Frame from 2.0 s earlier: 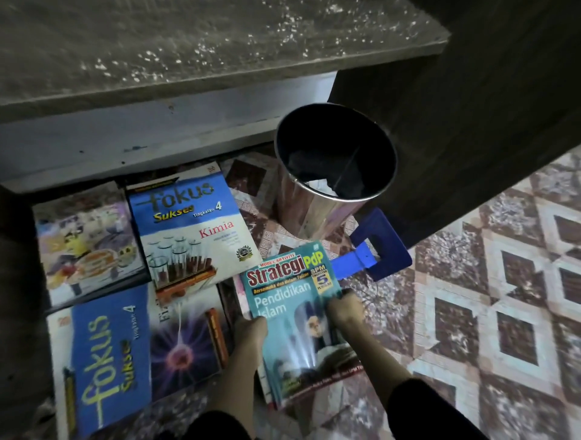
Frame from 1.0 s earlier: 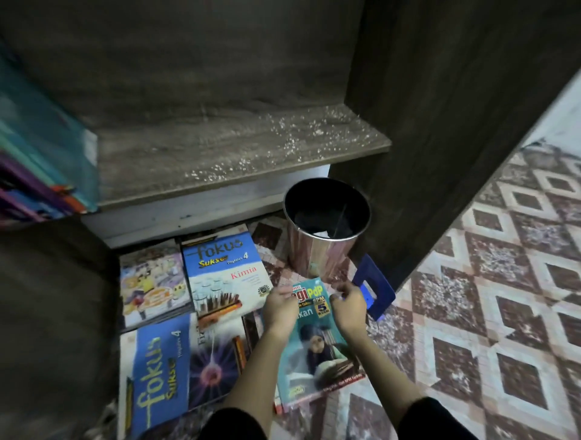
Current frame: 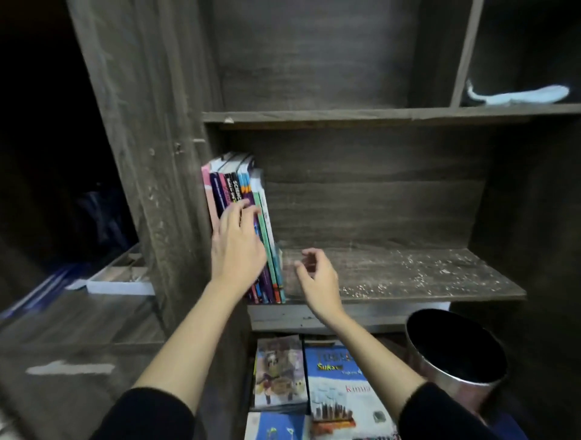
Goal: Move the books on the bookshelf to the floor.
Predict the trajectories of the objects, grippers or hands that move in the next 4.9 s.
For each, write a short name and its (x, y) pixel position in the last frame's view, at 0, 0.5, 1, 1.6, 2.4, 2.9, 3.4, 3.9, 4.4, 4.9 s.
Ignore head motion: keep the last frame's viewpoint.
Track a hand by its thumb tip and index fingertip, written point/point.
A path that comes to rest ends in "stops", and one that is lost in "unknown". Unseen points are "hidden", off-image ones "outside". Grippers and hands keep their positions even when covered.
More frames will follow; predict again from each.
book stack with teal and white PBD Plus cover: (268, 231) (268, 231) (268, 231) (268, 231) (276, 228) (272, 235) (267, 240) (262, 235) (258, 240) (320, 261)
left hand: (252, 235)/(255, 207) (244, 210)/(240, 169) (245, 212)/(239, 168) (247, 209)/(233, 163) (249, 207)/(234, 166) (251, 193)/(235, 177) (287, 252)/(248, 237) (271, 263)/(252, 248) (254, 288)/(245, 270) (285, 307)/(285, 289)
right hand: (297, 263)/(299, 254) (256, 227)/(267, 214) (259, 229)/(264, 217) (257, 232)/(266, 219) (265, 257)/(289, 237) (266, 278)/(284, 263) (292, 305)/(284, 271) (281, 240)/(276, 217) (295, 243)/(284, 232) (368, 273)/(373, 265)

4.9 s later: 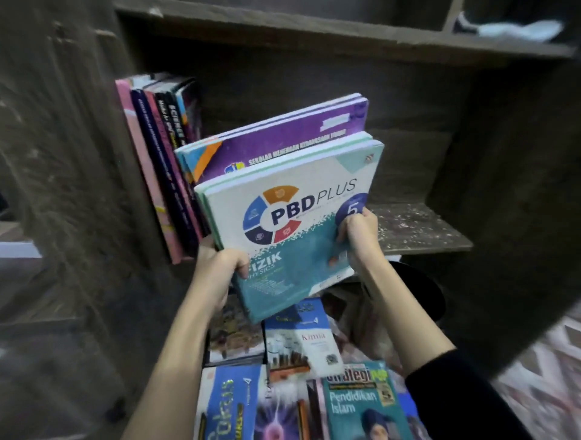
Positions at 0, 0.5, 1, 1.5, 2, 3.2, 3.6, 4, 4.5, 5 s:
book stack with teal and white PBD Plus cover: (289, 218) (422, 387) outside outside outside (372, 412) stops
book stack with purple Buku Nota cover: (179, 127) (179, 127) (179, 127) (179, 127) (179, 127) (179, 127) (179, 127) (179, 127) (179, 127) (188, 148)
left hand: (245, 272)/(245, 251) (387, 386)/(377, 383) outside outside (337, 431)/(337, 434) (341, 308)/(338, 299) (263, 240)/(265, 227) (168, 205)/(161, 138) (179, 190)/(166, 145) (190, 183)/(175, 141)
right hand: (340, 231)/(346, 223) (471, 384)/(467, 379) outside outside (421, 439)/outside (406, 321)/(401, 309) (336, 257)/(331, 244) (233, 212)/(237, 200) (197, 202)/(211, 178) (212, 230)/(227, 211)

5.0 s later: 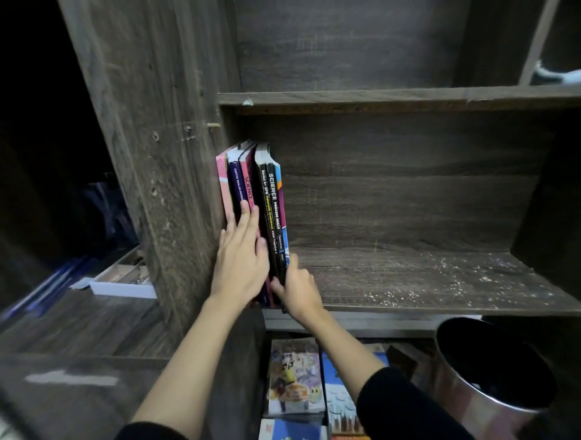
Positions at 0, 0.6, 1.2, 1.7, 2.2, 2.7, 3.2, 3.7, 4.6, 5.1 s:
book stack with purple Buku Nota cover: (274, 218) (258, 221) (267, 239) (311, 279) (344, 423) (308, 430) (297, 432) (295, 427) (292, 421) (292, 421)
book stack with pink Science cover: (236, 191) (236, 191) (236, 191) (236, 191) (236, 191) (236, 191) (236, 191) (236, 191) (236, 191) (244, 213)
left hand: (261, 235)/(252, 199) (282, 242)/(254, 226) (256, 291)/(252, 279) (274, 329)/(273, 313) (300, 421)/(310, 398) (279, 398)/(266, 374) (263, 400)/(258, 393) (278, 388)/(277, 377) (241, 300)/(241, 272) (259, 276)/(227, 241)
right hand: (277, 276)/(289, 258) (275, 305)/(285, 268) (300, 235)/(321, 196) (364, 298)/(368, 280) (383, 439)/(385, 420) (337, 420)/(340, 418) (327, 437)/(339, 420) (321, 405)/(336, 391) (316, 309)/(311, 302) (230, 179)/(262, 156)

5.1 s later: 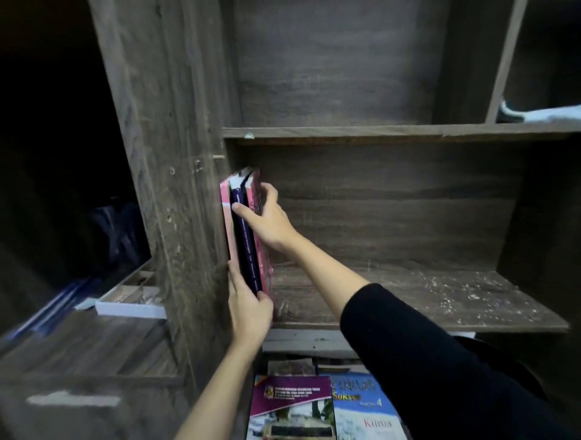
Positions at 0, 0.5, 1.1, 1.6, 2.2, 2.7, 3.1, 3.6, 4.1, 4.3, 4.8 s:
book stack with pink Science cover: (247, 236) (248, 236) (254, 234) (277, 241) (323, 261) (487, 360) outside outside outside outside outside
left hand: (258, 294)/(227, 261) (257, 279)/(232, 255) (266, 258)/(248, 247) (271, 276)/(263, 263) (287, 291)/(285, 279) (403, 350)/(414, 327) outside outside outside outside (465, 433)/(471, 436)
right hand: (231, 204)/(261, 182) (223, 203)/(232, 174) (234, 199)/(242, 176) (298, 233)/(317, 206) (363, 262)/(359, 246) (517, 404)/(528, 410) outside outside outside outside outside

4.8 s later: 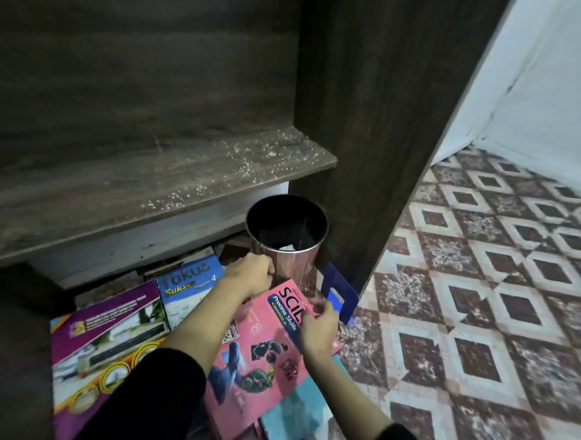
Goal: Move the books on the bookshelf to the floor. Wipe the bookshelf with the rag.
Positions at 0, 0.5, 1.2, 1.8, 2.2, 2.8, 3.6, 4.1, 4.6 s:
light blue rag: outside outside outside outside outside outside (276, 226) (256, 210) (284, 220)
left hand: (266, 274)/(273, 273) (280, 212)/(293, 210) outside outside outside outside (264, 221)/(263, 223) (230, 202)/(270, 210) (229, 189)/(280, 212)
right hand: (305, 311)/(305, 300) (337, 239)/(337, 224) (342, 12)/outside outside outside outside (287, 229)/(284, 221) (252, 197)/(261, 201) (276, 237)/(283, 212)

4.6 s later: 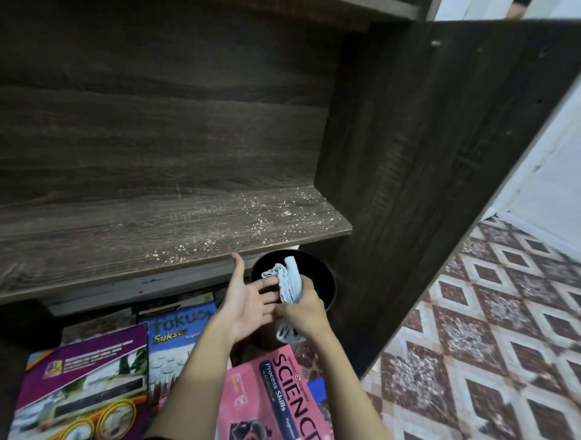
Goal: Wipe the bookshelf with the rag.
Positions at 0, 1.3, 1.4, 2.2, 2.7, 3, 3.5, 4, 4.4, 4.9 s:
light blue rag: (289, 290) (331, 262) (333, 262) (332, 201) (324, 205) (297, 210) (300, 212) (273, 228) (306, 200) (315, 191)
shiny metal waste bin: (309, 281) (286, 285) (287, 284) (283, 296) (278, 291) (279, 290) (269, 286) (269, 288) (263, 286) (262, 283)
left hand: (238, 253)/(285, 281) (287, 292)/(291, 290) (287, 289)/(289, 286) (282, 317)/(285, 311) (278, 308)/(283, 307) (279, 305)/(284, 303) (272, 302)/(280, 299) (272, 302)/(279, 299) (267, 305)/(274, 301) (262, 304)/(270, 300)
right hand: (277, 309)/(289, 280) (332, 274)/(342, 261) (334, 274)/(343, 259) (339, 215)/(345, 184) (327, 216)/(332, 196) (303, 223)/(306, 203) (307, 223)/(310, 204) (285, 240)/(274, 218) (315, 208)/(320, 189) (323, 198)/(328, 181)

